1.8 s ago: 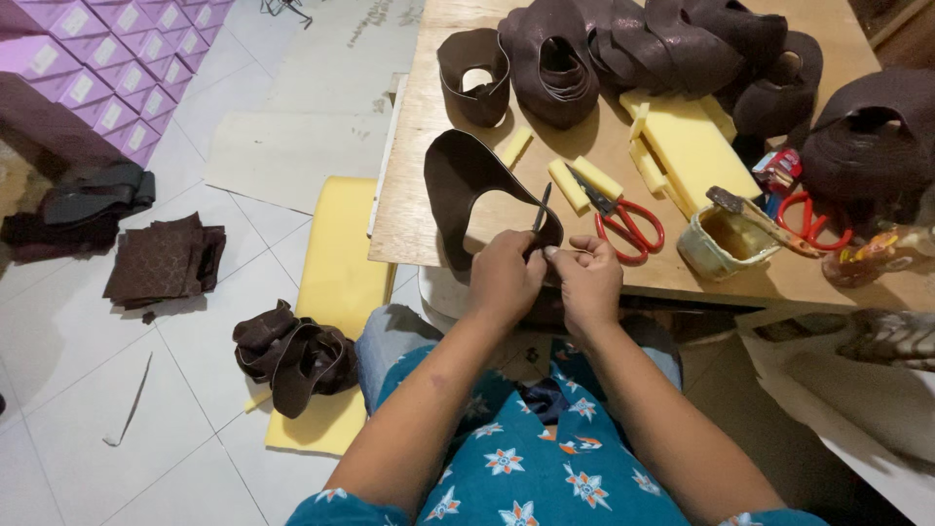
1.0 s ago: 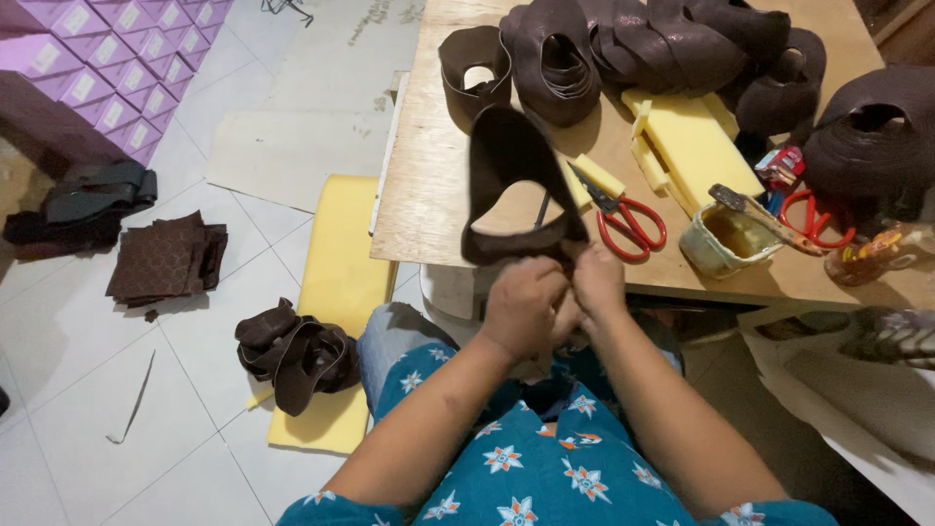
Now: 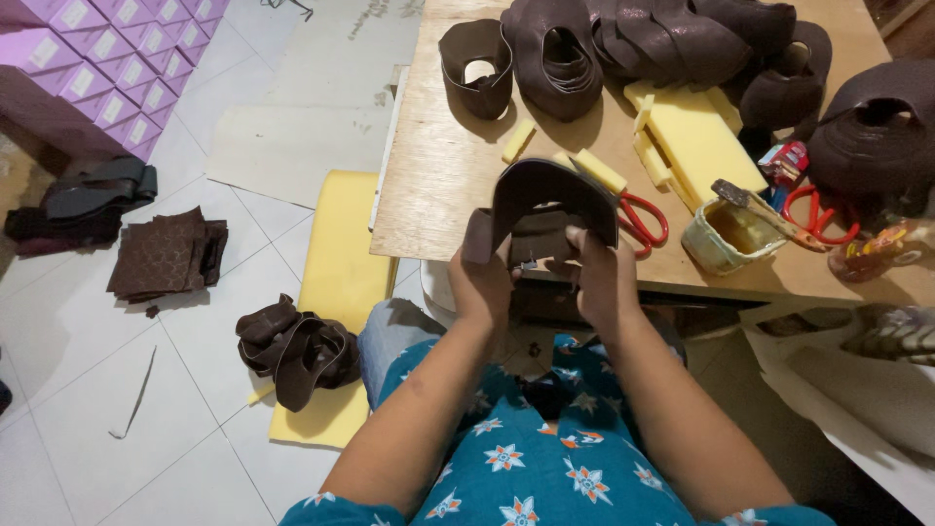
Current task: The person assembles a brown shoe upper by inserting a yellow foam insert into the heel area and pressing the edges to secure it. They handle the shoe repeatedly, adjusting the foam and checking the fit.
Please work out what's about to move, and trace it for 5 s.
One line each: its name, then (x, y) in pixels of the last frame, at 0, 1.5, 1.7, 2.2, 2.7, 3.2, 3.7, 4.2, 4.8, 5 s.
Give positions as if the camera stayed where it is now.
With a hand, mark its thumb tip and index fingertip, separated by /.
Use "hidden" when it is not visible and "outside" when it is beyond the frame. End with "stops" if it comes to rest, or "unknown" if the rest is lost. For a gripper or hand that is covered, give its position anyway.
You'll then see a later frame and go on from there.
brown leather shoe upper: (544, 212) (534, 194) (543, 188) (528, 203) (493, 197) (545, 178) (558, 177) (543, 185) (494, 195) (529, 193)
left hand: (494, 233)/(508, 229) (512, 244)/(506, 236) (516, 243)/(506, 240) (522, 245)/(524, 234) (508, 243)/(507, 248) (505, 231)/(502, 230) (503, 241)/(493, 219) (504, 248)/(496, 240) (523, 244)/(521, 224) (518, 236)/(504, 214)
right hand: (571, 226)/(561, 221) (538, 247)/(531, 242) (547, 239)/(542, 234) (532, 241)/(535, 232) (535, 244)/(534, 231) (544, 241)/(541, 230) (545, 239)/(533, 238) (535, 241)/(534, 231) (532, 238)/(533, 227) (535, 238)/(525, 234)

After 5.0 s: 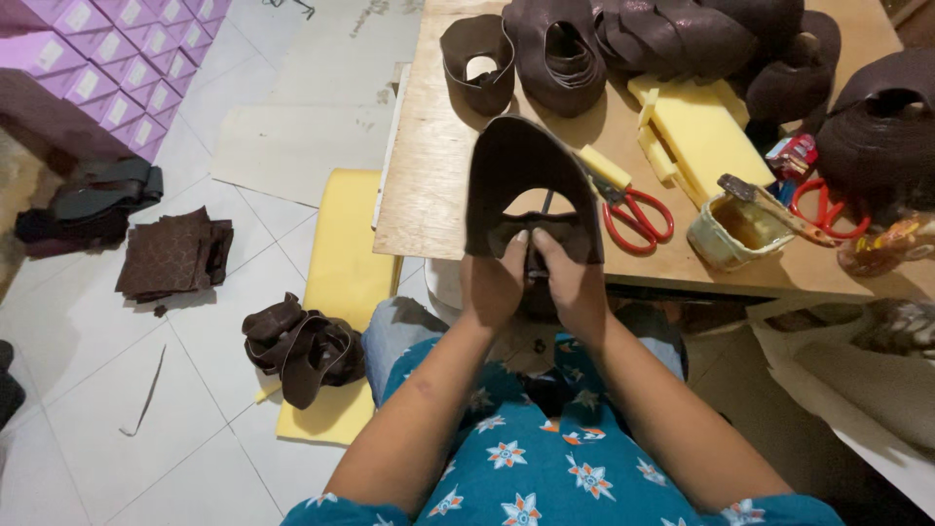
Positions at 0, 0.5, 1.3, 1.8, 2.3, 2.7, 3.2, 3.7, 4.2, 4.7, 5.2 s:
brown leather shoe upper: (532, 190) (523, 212) (566, 217) (571, 280) (576, 305) (558, 176) (560, 216) (577, 187) (590, 209) (578, 242) (562, 273)
left hand: (520, 233)/(507, 211) (520, 237)/(518, 230) (469, 198)/(443, 178) (574, 280)/(582, 275) (582, 289)/(601, 284) (533, 205)/(528, 182) (530, 201)/(532, 222) (543, 221)/(550, 227) (570, 260)/(574, 251) (553, 244)/(560, 232) (574, 260)/(577, 264)
right hand: (538, 235)/(528, 231) (536, 248)/(527, 243) (592, 222)/(580, 211) (589, 217)/(588, 210) (592, 193)/(578, 219) (679, 174)/(656, 176) (558, 249)/(553, 209) (553, 276)/(553, 235) (599, 224)/(582, 218) (630, 205)/(575, 207) (592, 199)/(589, 201)

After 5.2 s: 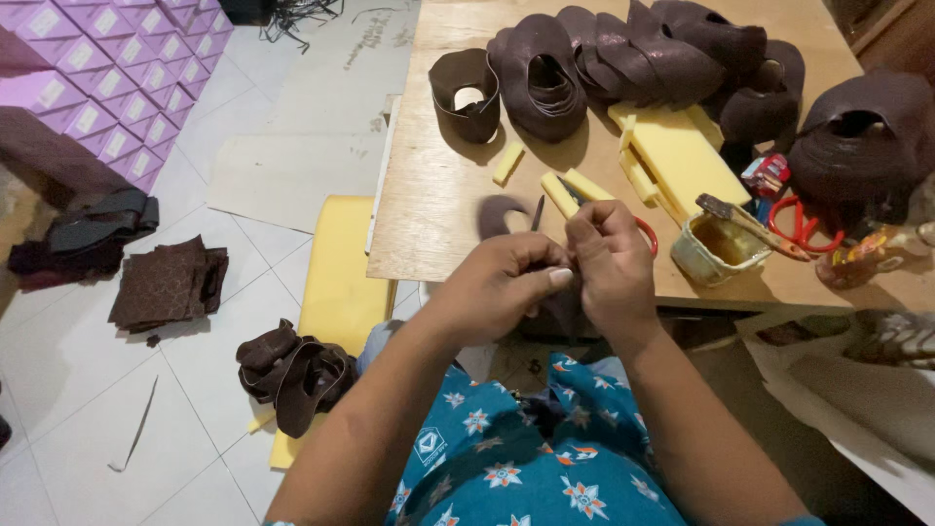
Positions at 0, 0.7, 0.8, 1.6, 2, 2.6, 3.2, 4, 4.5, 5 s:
brown leather shoe upper: (552, 292) (551, 250) (541, 263) (515, 244) (519, 256) (508, 265) (532, 259) (537, 271) (511, 244) (539, 247)
left hand: (563, 279)/(566, 283) (527, 256)/(545, 258) (536, 267)/(545, 251) (529, 265)/(532, 251) (516, 249)/(521, 243) (488, 224)/(511, 230) (511, 233)/(519, 231) (520, 285)/(540, 249) (484, 234)/(505, 224) (497, 237)/(520, 216)
right hand: (578, 220)/(575, 222) (600, 221)/(601, 215) (583, 231)/(581, 221) (554, 277)/(558, 233) (549, 284)/(562, 241) (553, 283)/(552, 250) (582, 235)/(563, 239) (586, 233)/(568, 235) (559, 244)/(542, 219) (622, 228)/(573, 213)

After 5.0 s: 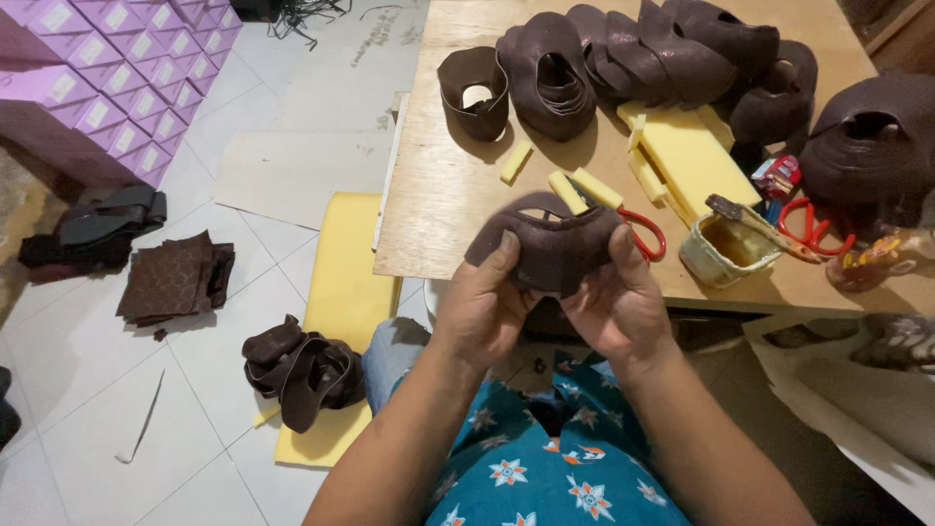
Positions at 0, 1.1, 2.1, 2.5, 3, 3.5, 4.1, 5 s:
brown leather shoe upper: (546, 245) (455, 207) (617, 287) (629, 279) (520, 320) (603, 235) (606, 207) (532, 190)
left hand: (505, 235)/(528, 215) (512, 276)/(515, 268) (518, 275)/(530, 250) (505, 255)/(508, 226) (522, 249)/(509, 223) (549, 231)/(543, 212) (524, 221)/(526, 219) (523, 244)/(527, 236)
right hand: (630, 227)/(581, 212) (570, 294)/(568, 250) (554, 257)/(546, 252) (545, 257)/(547, 241) (552, 254)/(549, 241) (584, 223)/(565, 219) (570, 222)/(551, 230) (539, 236)/(552, 219)

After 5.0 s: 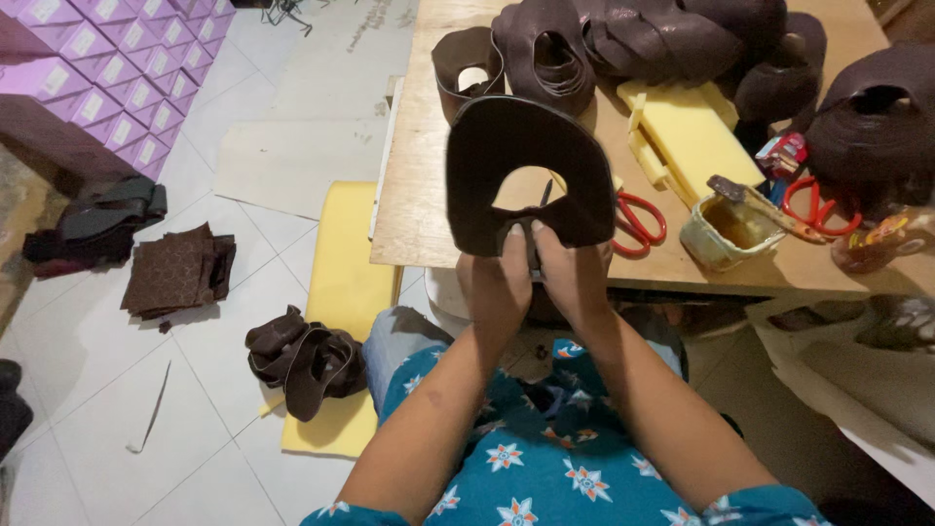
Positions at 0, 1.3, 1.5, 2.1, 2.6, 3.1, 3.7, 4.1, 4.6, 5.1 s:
brown leather shoe upper: (529, 175) (560, 164) (574, 222) (593, 197) (592, 221) (577, 226) (535, 229) (529, 204) (588, 178) (587, 144)
left hand: (520, 230)/(524, 222) (498, 221)/(497, 204) (527, 229)/(514, 216) (508, 236)/(502, 198) (499, 230)/(486, 196) (513, 240)/(506, 210) (530, 260)/(519, 223) (513, 231)/(512, 222) (522, 240)/(521, 229) (524, 244)/(503, 203)
right hand: (538, 222)/(550, 205) (541, 220)/(547, 206) (540, 223)/(543, 217) (584, 212)/(565, 210) (571, 227)/(559, 218) (543, 233)/(544, 216) (557, 246)/(558, 220) (574, 233)/(568, 213) (573, 242)/(564, 229) (577, 220)/(554, 221)

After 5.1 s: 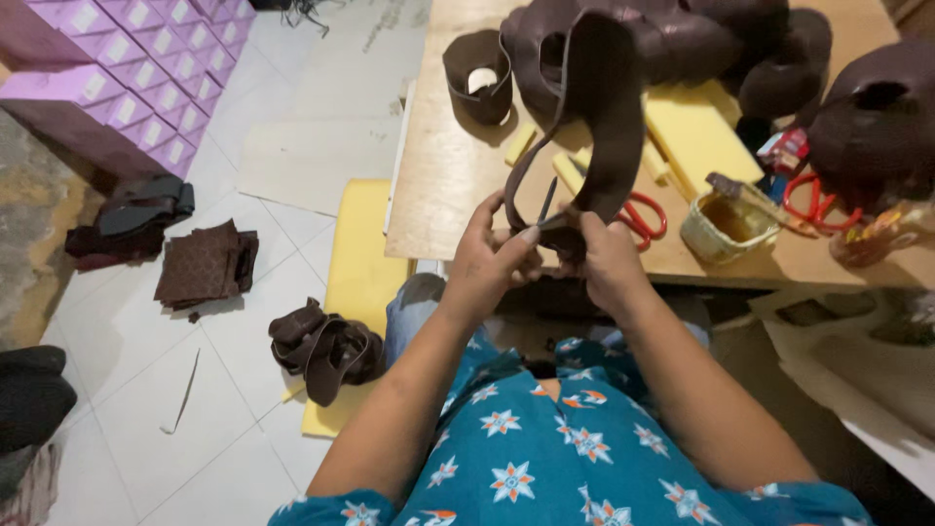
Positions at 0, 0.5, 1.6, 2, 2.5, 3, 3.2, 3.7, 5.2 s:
brown leather shoe upper: (587, 143) (539, 204) (553, 220) (561, 195) (282, 284) (340, 358) (330, 361) stops
brown leather shoe upper: (479, 76) (479, 76) (479, 76) (479, 76) (479, 76) (479, 76) (479, 76) (479, 76) (468, 243)
left hand: (529, 238)/(510, 199) (501, 288)/(487, 276) (503, 235)/(474, 180) (521, 272)/(526, 250) (293, 327)/(290, 321) (296, 362)/(304, 356) (315, 332)/(332, 324) (498, 220)/(491, 207) (482, 218)/(513, 237)
right hand: (583, 215)/(561, 216) (646, 170)/(585, 175) (599, 190)/(575, 180) (624, 158)/(596, 136) (567, 238)/(574, 217) (581, 253)/(576, 230) (576, 259)/(581, 250) (517, 256)/(515, 249) (533, 254)/(529, 236)

